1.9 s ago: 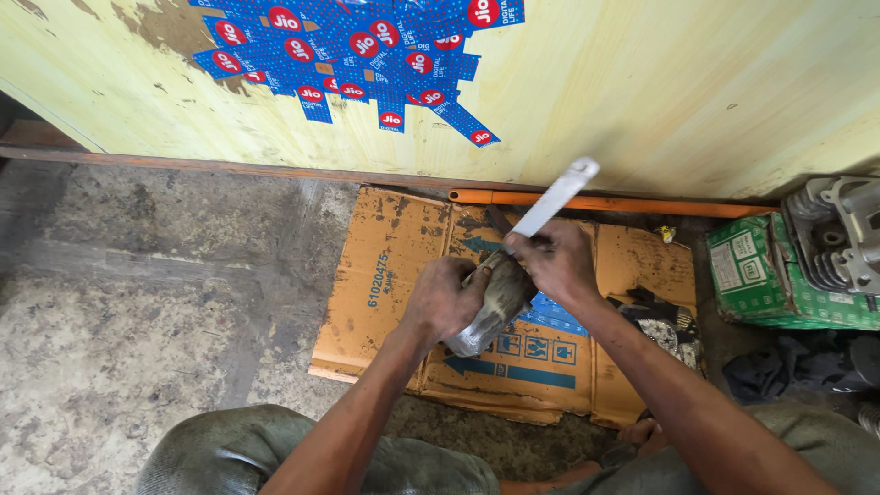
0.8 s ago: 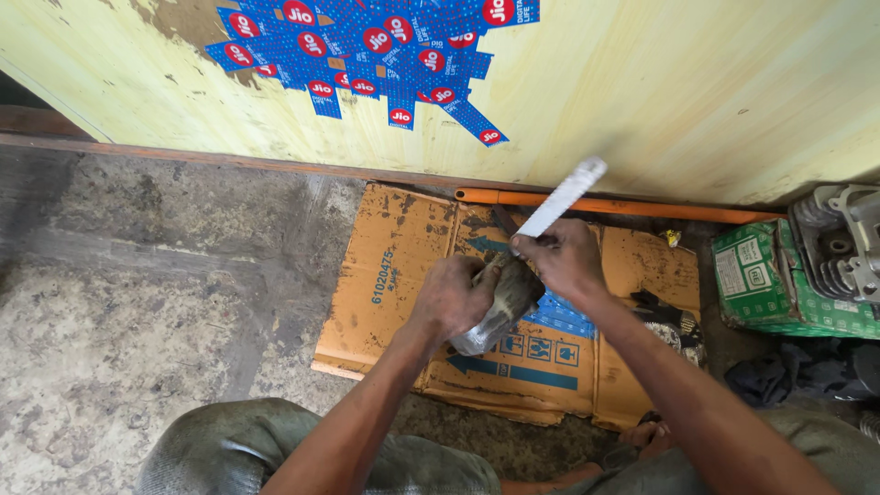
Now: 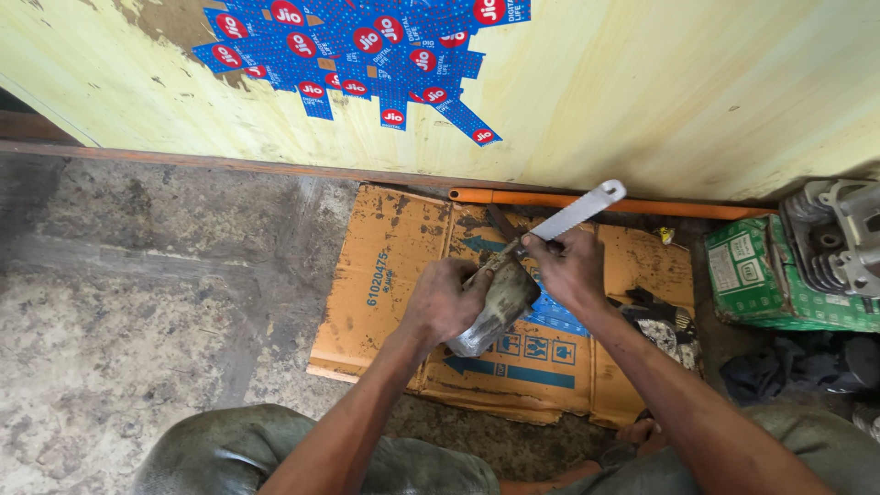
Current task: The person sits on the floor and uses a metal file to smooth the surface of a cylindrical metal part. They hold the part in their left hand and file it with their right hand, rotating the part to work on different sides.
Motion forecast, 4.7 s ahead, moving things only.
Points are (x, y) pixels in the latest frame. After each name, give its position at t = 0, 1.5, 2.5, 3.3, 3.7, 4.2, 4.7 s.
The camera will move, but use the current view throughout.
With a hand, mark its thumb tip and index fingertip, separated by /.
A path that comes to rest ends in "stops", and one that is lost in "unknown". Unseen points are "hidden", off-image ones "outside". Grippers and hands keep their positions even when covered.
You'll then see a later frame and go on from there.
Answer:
flat silver saw blade (file): (571, 216) (550, 210) (551, 217) (554, 213) (553, 216) (567, 217) (556, 221)
right hand: (529, 238)/(531, 241) (512, 249)/(515, 245) (509, 253)/(512, 249) (512, 250)/(516, 244) (515, 250)/(519, 246) (520, 253)/(523, 247) (523, 260)/(525, 263)

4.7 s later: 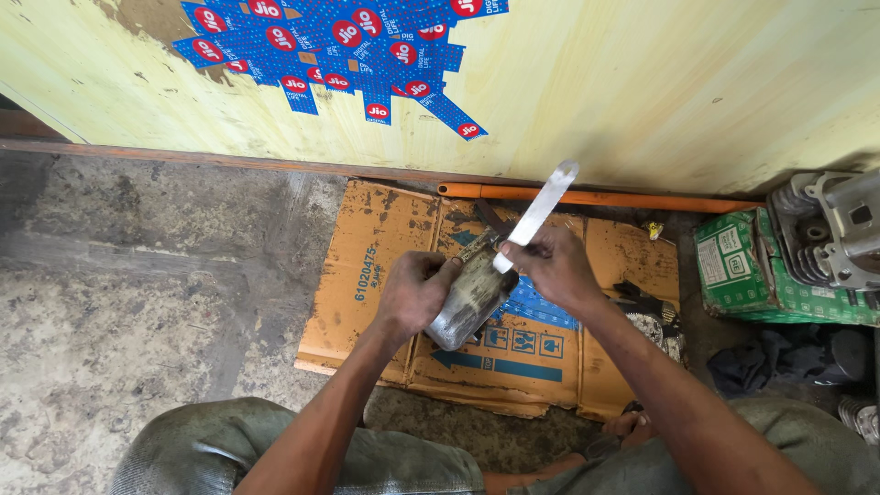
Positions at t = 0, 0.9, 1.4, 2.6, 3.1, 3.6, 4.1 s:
flat silver saw blade (file): (536, 214) (546, 227) (548, 219) (543, 242) (519, 258) (517, 254) (549, 239)
right hand: (504, 253)/(507, 256) (514, 257)/(514, 259) (510, 258)/(509, 261) (498, 279)/(501, 285) (486, 294)/(486, 292) (472, 299)/(477, 299) (520, 277)/(531, 284)

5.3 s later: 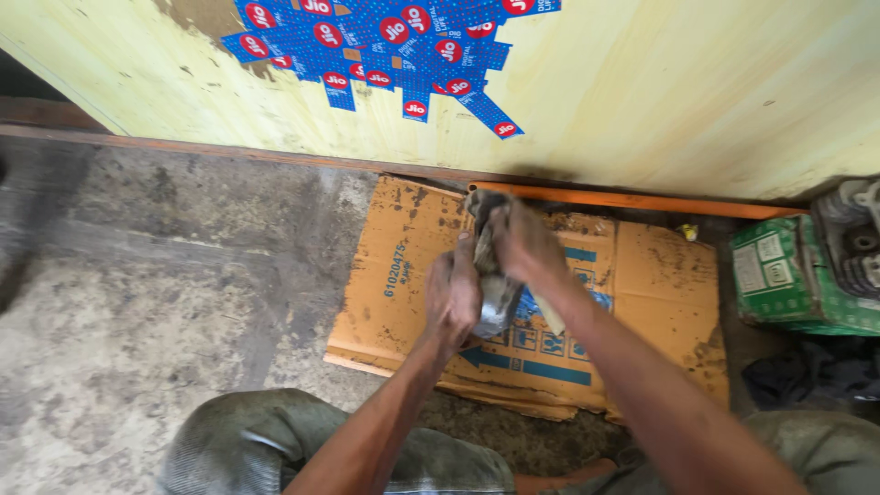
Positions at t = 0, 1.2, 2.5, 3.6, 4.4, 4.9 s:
flat silver saw blade (file): (550, 313) (550, 313) (550, 313) (613, 234) (603, 215) (581, 227)
dirty black and white rag: (490, 226) (497, 217) (624, 259) (711, 330) stops
left hand: (461, 228)/(471, 263) (421, 223)/(461, 269) (475, 251)/(467, 295) (442, 240)/(460, 266) (466, 237)/(463, 278) (464, 237)/(458, 277)
right hand: (497, 211)/(508, 199) (506, 238)/(533, 205) (597, 219)/(625, 239) (579, 249)/(579, 238) (555, 226)/(552, 218) (538, 249)/(531, 241)

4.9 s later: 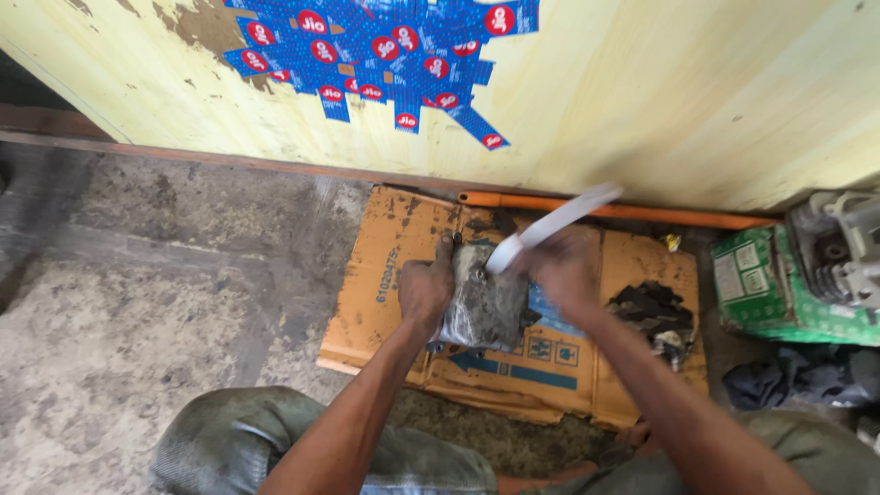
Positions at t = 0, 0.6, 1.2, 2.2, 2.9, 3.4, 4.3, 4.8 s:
grey metal engine cover: (484, 297) (451, 283) (485, 295) (489, 301) (488, 302) (487, 306) (484, 310) (479, 307)
flat silver saw blade (file): (550, 226) (549, 317) (551, 329) stops
dark piece of sandpaper: (503, 224) (503, 224) (527, 216) (520, 256) (526, 267) (510, 266) (493, 249) (486, 254)
left hand: (449, 237)/(444, 276) (410, 234)/(434, 242) (473, 244)/(480, 261) (493, 258)/(483, 248) (501, 259)/(503, 253) (497, 252)/(499, 249) (466, 221)/(478, 228) (480, 238)/(484, 244)
right hand: (518, 250)/(513, 242) (566, 333)/(574, 321) (536, 224)/(533, 212) (521, 276)/(515, 244) (514, 266)/(520, 252) (515, 270)/(522, 250) (506, 269)/(499, 217) (492, 286)/(486, 231)

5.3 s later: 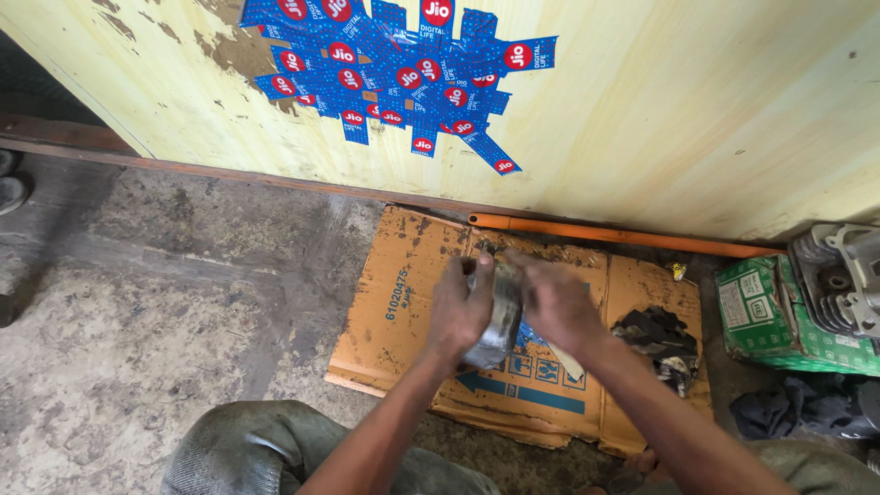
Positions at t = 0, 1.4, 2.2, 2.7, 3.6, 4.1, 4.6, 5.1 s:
left hand: (485, 253)/(475, 268) (480, 266)/(474, 289) (491, 262)/(482, 282) (491, 255)/(484, 275) (489, 256)/(487, 278) (487, 257)/(482, 271) (497, 269)/(491, 264) (491, 253)/(482, 278)
right hand: (514, 293)/(506, 256) (493, 369)/(516, 260) (502, 385)/(530, 270) (485, 389)/(521, 275) (531, 373)/(517, 292) (507, 354)/(515, 261) (495, 356)/(522, 254) (496, 394)/(508, 285)

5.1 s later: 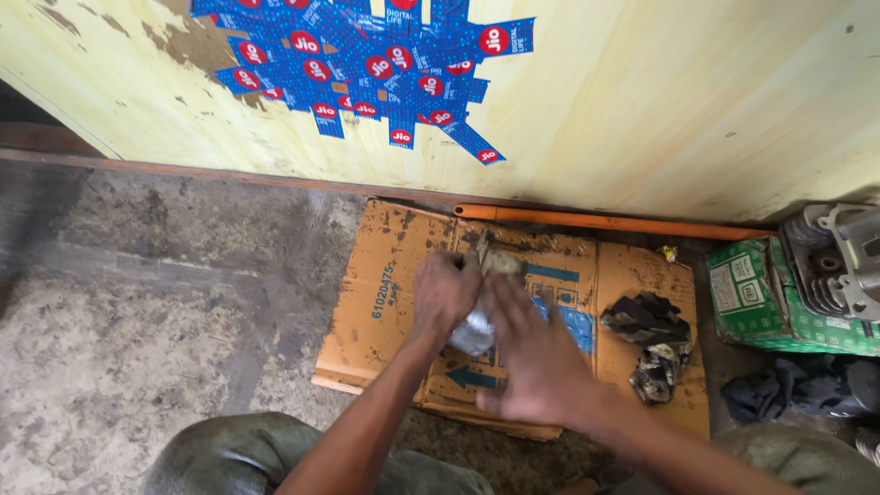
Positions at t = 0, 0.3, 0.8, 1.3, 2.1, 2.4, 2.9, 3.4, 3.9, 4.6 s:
grey metal engine cover: (484, 300) (483, 308) (480, 310) (480, 308) (473, 310) (479, 307) (473, 316) stops
left hand: (473, 255)/(466, 280) (475, 253)/(464, 277) (469, 258)/(464, 281) (470, 260)/(468, 284) (450, 230)/(450, 292) (441, 231)/(452, 295) (451, 233)/(454, 298) (450, 231)/(453, 298) (448, 231)/(453, 297) (432, 233)/(445, 295)
right hand: (483, 403)/(491, 288) (478, 371)/(494, 287) (517, 324)/(498, 307) (487, 357)/(471, 312) (481, 346)/(495, 268) (491, 335)/(513, 259) (505, 299)/(475, 296) (509, 312)/(475, 314) (505, 316)/(473, 318) (492, 280)/(483, 270)

